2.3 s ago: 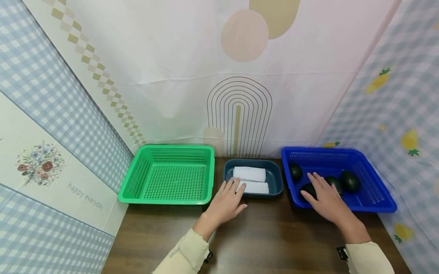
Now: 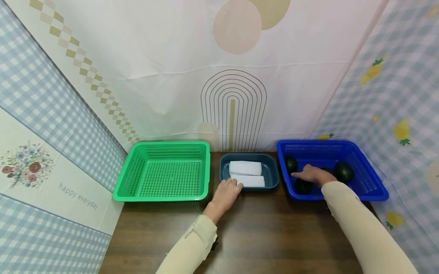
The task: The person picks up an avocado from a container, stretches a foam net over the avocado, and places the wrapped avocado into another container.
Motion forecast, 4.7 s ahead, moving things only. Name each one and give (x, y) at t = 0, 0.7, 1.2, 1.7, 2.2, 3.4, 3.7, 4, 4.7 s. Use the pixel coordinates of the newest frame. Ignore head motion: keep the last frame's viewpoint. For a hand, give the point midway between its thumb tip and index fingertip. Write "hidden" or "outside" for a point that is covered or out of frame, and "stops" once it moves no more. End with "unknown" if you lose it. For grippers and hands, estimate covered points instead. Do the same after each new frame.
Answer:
dark green avocado: (303, 186) (303, 187) (307, 184) (300, 169) (296, 167) (270, 194) (266, 200) (267, 207) (267, 210)
right hand: (300, 172) (300, 181) (304, 177) (302, 170) (296, 166) (269, 193) (267, 200) (267, 205) (268, 208)

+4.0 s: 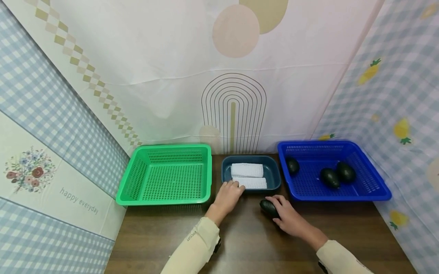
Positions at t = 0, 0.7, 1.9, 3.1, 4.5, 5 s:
left hand: (241, 189) (241, 189) (241, 189) (242, 186) (244, 179) (243, 175)
right hand: (270, 207) (271, 210) (269, 206) (266, 181) (262, 175) (266, 170)

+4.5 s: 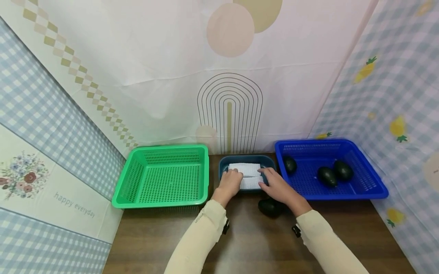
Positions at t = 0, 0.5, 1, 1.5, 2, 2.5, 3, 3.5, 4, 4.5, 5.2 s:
white foam net sleeve: (250, 182) (250, 176) (251, 170) (255, 170) (256, 174) (256, 176) (256, 179) (255, 181) stops
left hand: (241, 179) (241, 175) (242, 172) (245, 173) (251, 173) (257, 172) (257, 174) (255, 171) (260, 170) (249, 163) (257, 175)
right hand: (260, 176) (263, 170) (266, 167) (267, 165) (268, 168) (267, 170) (267, 172) (265, 178) (263, 178) (265, 183) (262, 181)

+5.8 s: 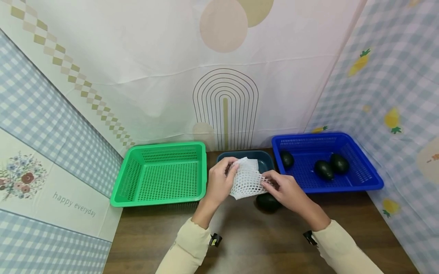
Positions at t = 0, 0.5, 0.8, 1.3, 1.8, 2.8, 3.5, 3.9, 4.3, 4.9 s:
dark green avocado: (268, 202) (268, 202) (268, 202) (268, 202) (268, 201) (268, 201) (272, 177) (274, 167) (270, 165) (264, 169)
white foam net sleeve: (247, 180) (248, 176) (247, 179) (237, 177) (234, 177) (235, 176) (236, 174) (238, 173) (240, 173) (245, 174)
left hand: (240, 164) (251, 172) (253, 178) (240, 175) (237, 176) (237, 175) (239, 173) (240, 173) (242, 174) (247, 174)
right hand: (263, 182) (260, 179) (259, 177) (266, 190) (267, 198) (269, 197) (274, 176) (278, 166) (275, 165) (264, 170)

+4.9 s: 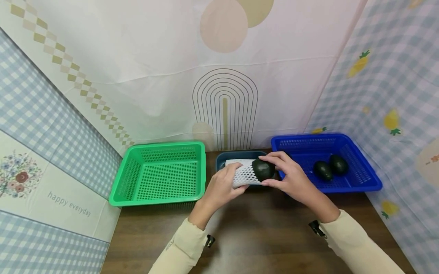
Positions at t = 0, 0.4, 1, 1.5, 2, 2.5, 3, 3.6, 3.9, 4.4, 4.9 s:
dark green avocado: (263, 170) (258, 172) (252, 179) (250, 179) (250, 177) (249, 179) (246, 179) (212, 162) (197, 153) (190, 151) (190, 156)
white foam net sleeve: (244, 174) (245, 176) (247, 180) (250, 179) (249, 177) (249, 180) (247, 180) (214, 161) (198, 152) (192, 150) (190, 158)
left hand: (246, 175) (247, 175) (251, 180) (251, 179) (246, 179) (249, 180) (248, 179) (215, 162) (199, 153) (193, 150) (191, 155)
right hand: (263, 171) (261, 173) (257, 179) (261, 176) (264, 173) (257, 179) (255, 176) (236, 183) (216, 192) (200, 197) (198, 196)

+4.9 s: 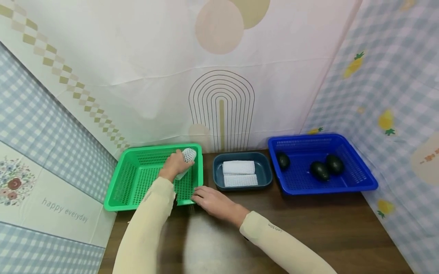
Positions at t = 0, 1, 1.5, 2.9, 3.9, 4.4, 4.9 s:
dark green avocado: (187, 158) (187, 164) (188, 165) hidden (187, 169) stops
white foam net sleeve: (187, 161) (187, 168) (187, 170) hidden (186, 172) stops
left hand: (188, 157) (190, 165) (189, 163) (204, 157) (232, 186) (229, 187) (229, 187)
right hand: (196, 199) (194, 200) (194, 200) (259, 182) (288, 180) (301, 171) (313, 154)

